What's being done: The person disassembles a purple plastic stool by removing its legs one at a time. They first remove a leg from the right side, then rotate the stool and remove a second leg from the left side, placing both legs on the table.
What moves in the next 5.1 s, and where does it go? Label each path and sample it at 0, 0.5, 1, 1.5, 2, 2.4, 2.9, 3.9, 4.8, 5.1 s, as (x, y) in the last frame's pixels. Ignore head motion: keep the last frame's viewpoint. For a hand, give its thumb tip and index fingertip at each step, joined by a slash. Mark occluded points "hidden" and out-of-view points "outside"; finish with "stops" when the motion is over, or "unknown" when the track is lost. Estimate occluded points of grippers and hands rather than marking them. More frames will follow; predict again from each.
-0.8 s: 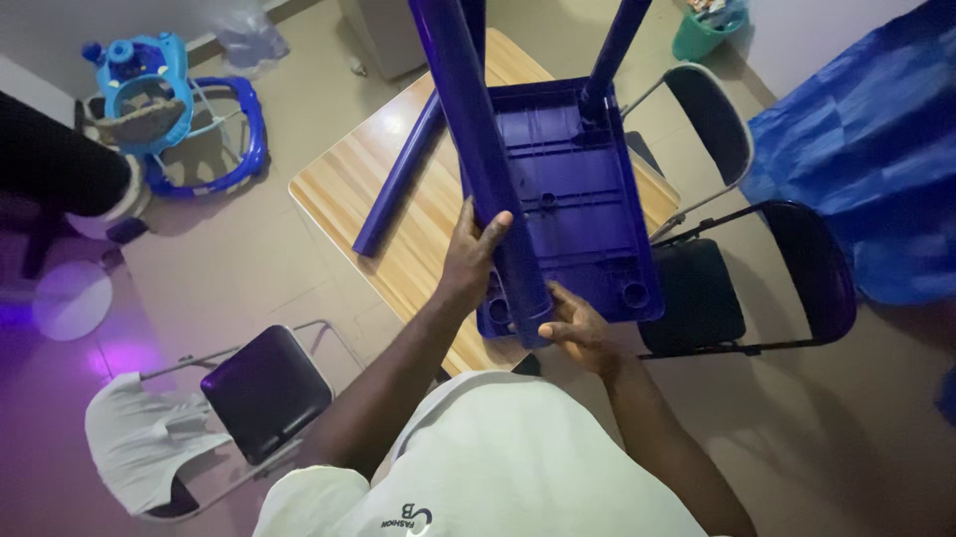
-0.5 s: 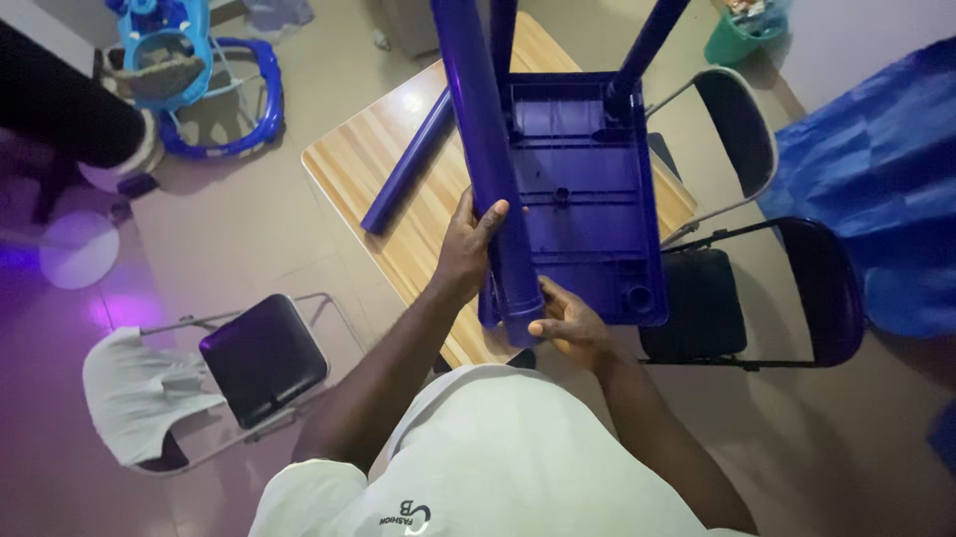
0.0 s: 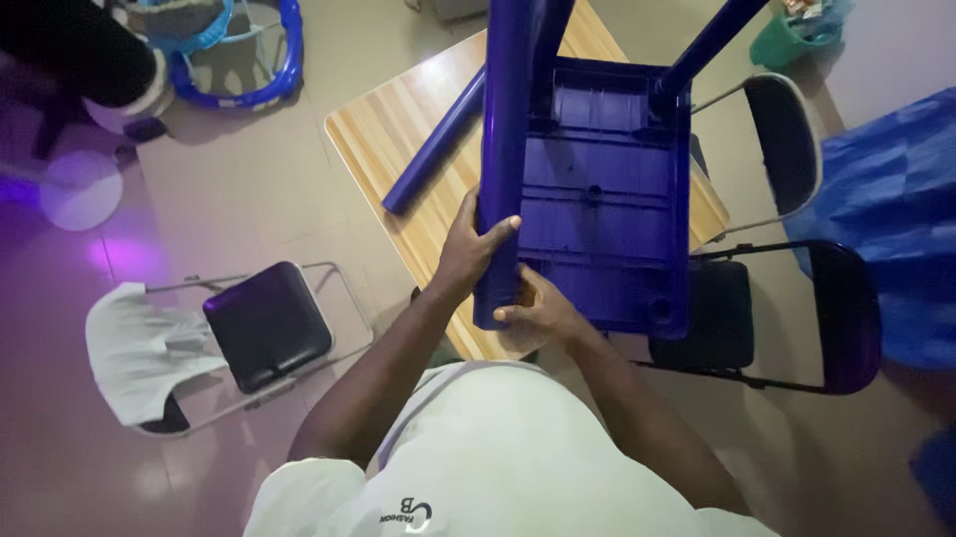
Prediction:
purple plastic stool: (597, 195) (597, 195) (603, 188) (620, 212) (623, 204) (609, 188) (618, 194) (606, 183) (629, 200) (634, 206)
purple plastic stool leg: (505, 142) (478, 123) (482, 131) (471, 147) (484, 153) (480, 145) (489, 145) (502, 132) (510, 131) (512, 120)
left hand: (519, 220)/(494, 180) (460, 203)/(446, 165) (443, 206)/(432, 179) (436, 222)/(426, 195) (434, 237)/(428, 204) (434, 221)/(424, 190) (446, 216)/(435, 179) (446, 234)/(439, 194) (435, 237)/(450, 203) (487, 217)/(478, 157)
right hand: (497, 312)/(498, 265) (417, 269)/(438, 243) (508, 275)/(539, 269) (547, 282)/(588, 279) (555, 61)/(608, 50) (535, 134)/(547, 113) (532, 224)/(562, 211) (517, 243)/(536, 221) (553, 297)/(577, 290) (563, 314)/(588, 306)

